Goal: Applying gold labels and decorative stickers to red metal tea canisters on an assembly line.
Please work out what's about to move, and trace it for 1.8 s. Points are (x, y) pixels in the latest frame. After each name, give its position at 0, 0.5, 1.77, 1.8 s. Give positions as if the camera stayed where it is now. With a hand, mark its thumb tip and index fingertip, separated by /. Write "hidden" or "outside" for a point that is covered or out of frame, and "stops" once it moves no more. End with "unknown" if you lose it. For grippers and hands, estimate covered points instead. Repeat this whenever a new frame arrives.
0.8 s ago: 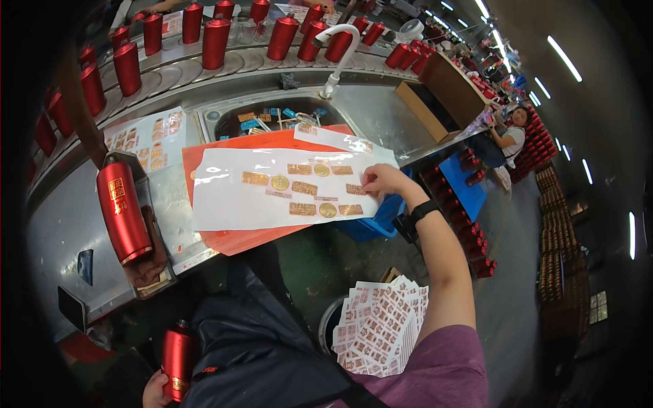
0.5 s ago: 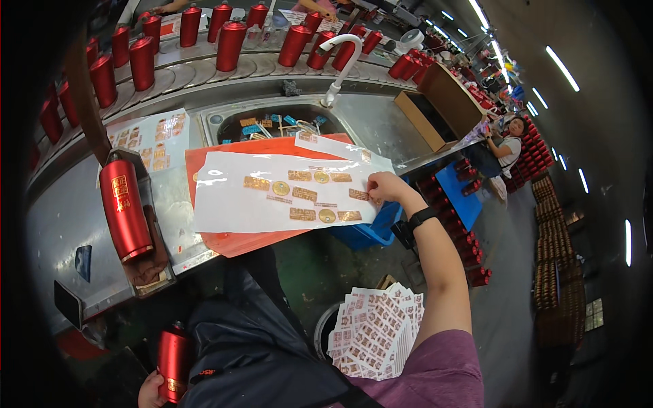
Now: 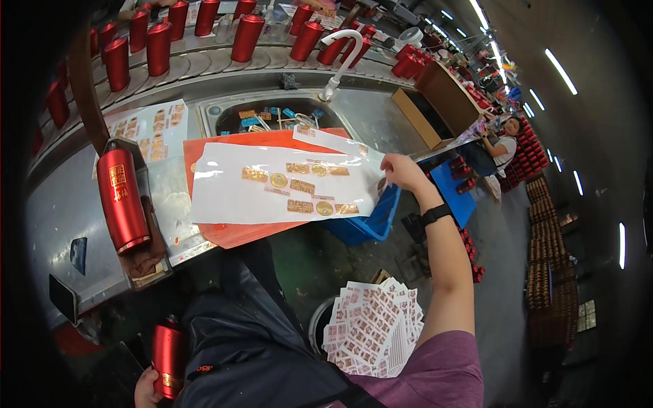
gold rectangular sticker: (382, 185) (313, 133) hidden hidden
left hand: (151, 369)/(160, 365) (158, 373)/(165, 362) (224, 216)/(230, 210) (207, 252)/(217, 232)
right hand: (389, 174)/(385, 169) (322, 121)/(316, 117) (237, 233)/(229, 215) (238, 267)/(229, 245)

